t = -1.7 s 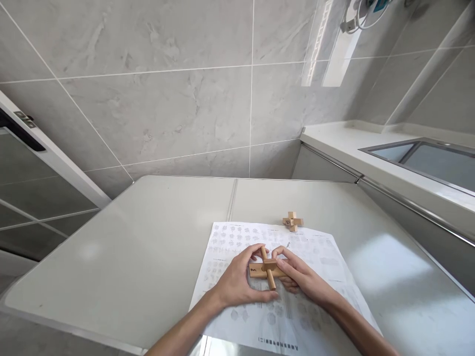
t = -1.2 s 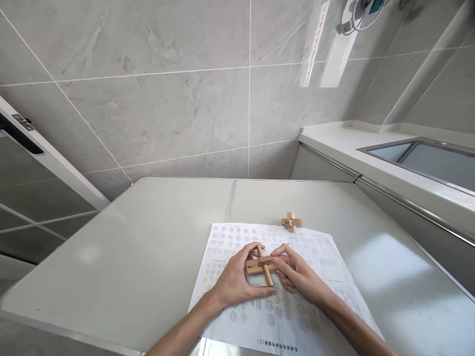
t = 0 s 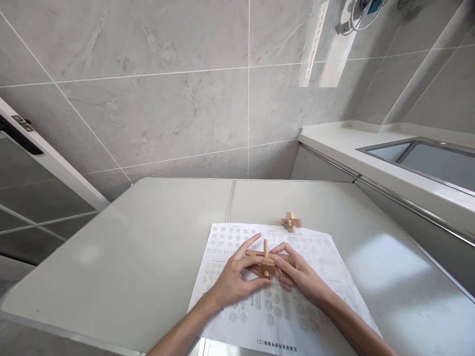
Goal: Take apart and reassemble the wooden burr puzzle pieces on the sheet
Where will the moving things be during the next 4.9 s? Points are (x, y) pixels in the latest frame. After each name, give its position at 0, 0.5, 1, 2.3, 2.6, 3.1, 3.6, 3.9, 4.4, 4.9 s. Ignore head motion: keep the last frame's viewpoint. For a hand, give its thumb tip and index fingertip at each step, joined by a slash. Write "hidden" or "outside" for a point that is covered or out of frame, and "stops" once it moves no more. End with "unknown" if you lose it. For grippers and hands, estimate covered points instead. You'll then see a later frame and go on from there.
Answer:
flat notched wooden slat: (267, 267) (253, 252) (227, 230) (217, 231) stops
flat notched wooden slat: (258, 255) (267, 240) (265, 238) (259, 247) (270, 256) (269, 260) (272, 268) (265, 266) (266, 269) (265, 272)
flat wooden slat with closed slot: (266, 252) (273, 244) (272, 244) (267, 251) (265, 257) (265, 261) (267, 270) (273, 270) (276, 273) (278, 275)
left hand: (273, 286)/(276, 264) (256, 257)/(262, 249) (230, 234)/(230, 229) (247, 261)/(253, 239) (259, 260)/(261, 258) (259, 259)/(260, 264) (261, 263)/(266, 253) (259, 264)/(266, 256) (257, 269)/(259, 275) (260, 273)/(255, 280)
right hand: (275, 254)/(272, 258) (282, 242)/(279, 242) (281, 243)/(276, 244) (274, 249)/(269, 250) (272, 253)/(268, 257) (273, 256)/(266, 251) (274, 270)/(260, 255) (273, 268)/(263, 257) (272, 268)/(267, 265) (273, 270)/(269, 268)

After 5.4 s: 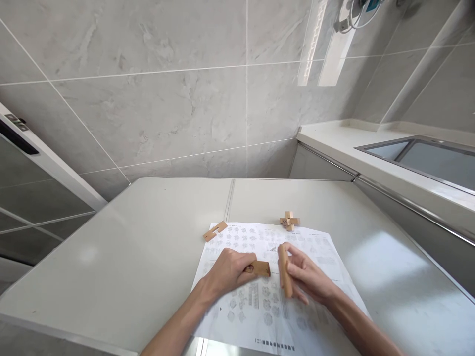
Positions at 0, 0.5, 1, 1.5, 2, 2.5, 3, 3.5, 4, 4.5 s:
flat notched wooden slat: (258, 268) (232, 247) (221, 240) (216, 240) stops
flat wooden slat with closed slot: (286, 271) (253, 257) (228, 251) (220, 248) (217, 245) stops
pale notched wooden block: (289, 221) (289, 221) (289, 221) (289, 221) (289, 221) (289, 221) (287, 221) (259, 240) (255, 248) (257, 268)
pale notched wooden block: (295, 222) (295, 222) (295, 222) (295, 222) (295, 222) (295, 222) (291, 223) (261, 234) (255, 243) (256, 256)
pale notched wooden block: (285, 222) (285, 222) (285, 222) (285, 222) (285, 222) (285, 222) (283, 222) (265, 241) (250, 250) (266, 264)
left hand: (257, 267)/(246, 275) (237, 250)/(227, 251) (224, 242)/(219, 242) (210, 237)/(210, 232) (208, 237)/(210, 231) (249, 261)/(236, 278) (263, 270)/(247, 283) (260, 251)/(258, 241) (262, 265)/(256, 238) (263, 287)/(267, 246)
right hand: (283, 263)/(277, 261) (247, 251)/(254, 244) (231, 246)/(235, 236) (225, 255)/(229, 242) (234, 260)/(236, 260) (300, 230)/(301, 227) (291, 218)/(294, 222) (265, 244)/(269, 245) (270, 243)/(266, 242) (262, 273)/(260, 282)

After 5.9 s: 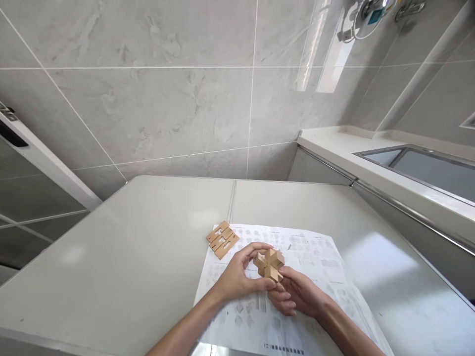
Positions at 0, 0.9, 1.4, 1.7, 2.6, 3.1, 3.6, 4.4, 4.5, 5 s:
pale notched wooden block: (268, 264) (259, 248) (250, 248) (249, 247) (233, 254) (224, 257) stops
pale notched wooden block: (275, 258) (284, 256) (287, 245) (285, 246) (266, 258) (262, 254) (257, 266) (249, 248) (249, 248) (243, 252)
pale notched wooden block: (273, 273) (277, 266) (277, 251) (276, 251) (262, 263) (261, 273) (256, 279) (268, 256) (266, 257) (248, 255)
left hand: (277, 289)/(274, 250) (266, 261)/(259, 237) (254, 258)/(251, 242) (252, 259)/(252, 240) (271, 264)/(269, 257) (264, 258)/(263, 259) (265, 256)/(260, 259) (254, 246)/(250, 250) (254, 247)/(251, 250) (252, 252)/(256, 245)
right hand: (277, 267)/(284, 291) (280, 265)/(290, 282) (284, 251)/(292, 273) (283, 252)/(290, 274) (269, 258)/(278, 285) (262, 268)/(280, 287) (266, 288)/(277, 295) (271, 261)/(278, 275) (268, 265)/(277, 278) (261, 286)/(248, 264)

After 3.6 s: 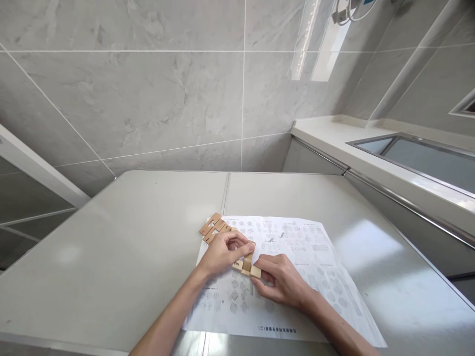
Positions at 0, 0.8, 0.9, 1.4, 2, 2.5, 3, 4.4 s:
pale notched wooden block: (248, 257) (241, 240) (240, 240) (235, 244) (226, 257) (222, 254) stops
pale notched wooden block: (247, 269) (259, 247) (257, 248) (239, 248) (231, 259) (223, 263) stops
left hand: (256, 246)/(251, 250) (245, 238)/(241, 242) (246, 239)/(242, 241) (244, 243)/(247, 237) (238, 262)/(243, 248) (197, 215)/(200, 216) (200, 220)/(203, 220) (200, 221)/(204, 222)
right hand: (257, 277)/(267, 283) (262, 252)/(269, 265) (260, 255)/(268, 267) (252, 276)/(239, 256) (258, 259)/(251, 258) (272, 236)/(270, 240) stops

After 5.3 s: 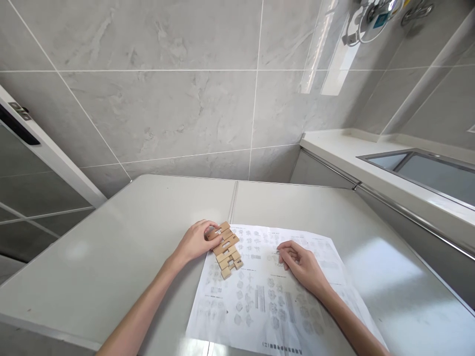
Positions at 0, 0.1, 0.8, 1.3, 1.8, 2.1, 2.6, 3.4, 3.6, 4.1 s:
flat notched wooden slat: (221, 228) (222, 228) (229, 225) (251, 226) (267, 230) (263, 233) (266, 247) (274, 248) (269, 249) (269, 249)
flat notched wooden slat: (226, 236) (226, 235) (231, 233) (253, 235) (265, 243) (261, 244) (267, 260) (275, 263) (275, 264) (282, 271)
flat wooden slat with closed slot: (226, 244) (227, 243) (234, 240) (255, 245) (270, 254) (268, 255) (274, 272) (303, 292) (313, 291) (298, 247)
pale notched wooden block: (224, 255) (224, 255) (224, 255) (224, 255) (231, 250) (235, 247) (228, 242) (219, 235) stops
pale notched wooden block: (229, 259) (229, 259) (229, 259) (229, 259) (233, 257) (235, 256) (231, 240) (223, 241) stops
pale notched wooden block: (232, 268) (232, 268) (232, 268) (232, 268) (232, 268) (235, 264) (232, 245) (226, 247) stops
left hand: (221, 236)/(219, 231) (223, 240)/(221, 233) (229, 234)/(229, 228) (253, 234)/(253, 227) (264, 284)/(263, 242) (241, 268)/(240, 244) (241, 245)/(238, 231) (277, 277)/(269, 263) (275, 276)/(268, 267) (277, 275)/(275, 281)
right hand: (280, 249)/(278, 253) (279, 250)/(278, 254) (279, 249)/(277, 253) (279, 248)/(278, 252) (276, 262)/(271, 243) (271, 262)/(265, 243) (276, 277)/(270, 260) (304, 293)/(306, 295) (311, 292)/(316, 299) (300, 248)/(296, 263)

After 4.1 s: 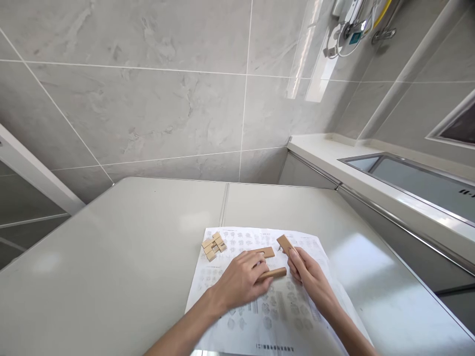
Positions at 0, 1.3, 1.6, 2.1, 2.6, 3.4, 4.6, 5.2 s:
flat notched wooden slat: (266, 252) (266, 252) (266, 252) (266, 252) (266, 252) (266, 252) (264, 255) (280, 249)
flat notched wooden slat: (273, 273) (265, 254) (265, 255) (264, 258) (261, 259) (260, 258) (246, 241) (250, 243)
flat wooden slat with closed slot: (288, 248) (272, 244) (271, 244) (270, 247) (260, 251) (260, 252) (246, 237) (251, 239)
left hand: (269, 277)/(267, 283) (265, 256)/(265, 268) (264, 256)/(264, 269) (265, 259)/(266, 270) (265, 258)/(262, 272) (267, 259)/(262, 274) (247, 239)/(249, 255) (251, 242)/(257, 252)
right hand: (290, 249)/(287, 264) (279, 248)/(265, 234) (275, 252)/(265, 234) (275, 258)/(265, 238) (269, 266)/(256, 245) (270, 265)/(257, 245) (267, 258)/(265, 261) (281, 244)/(275, 248)

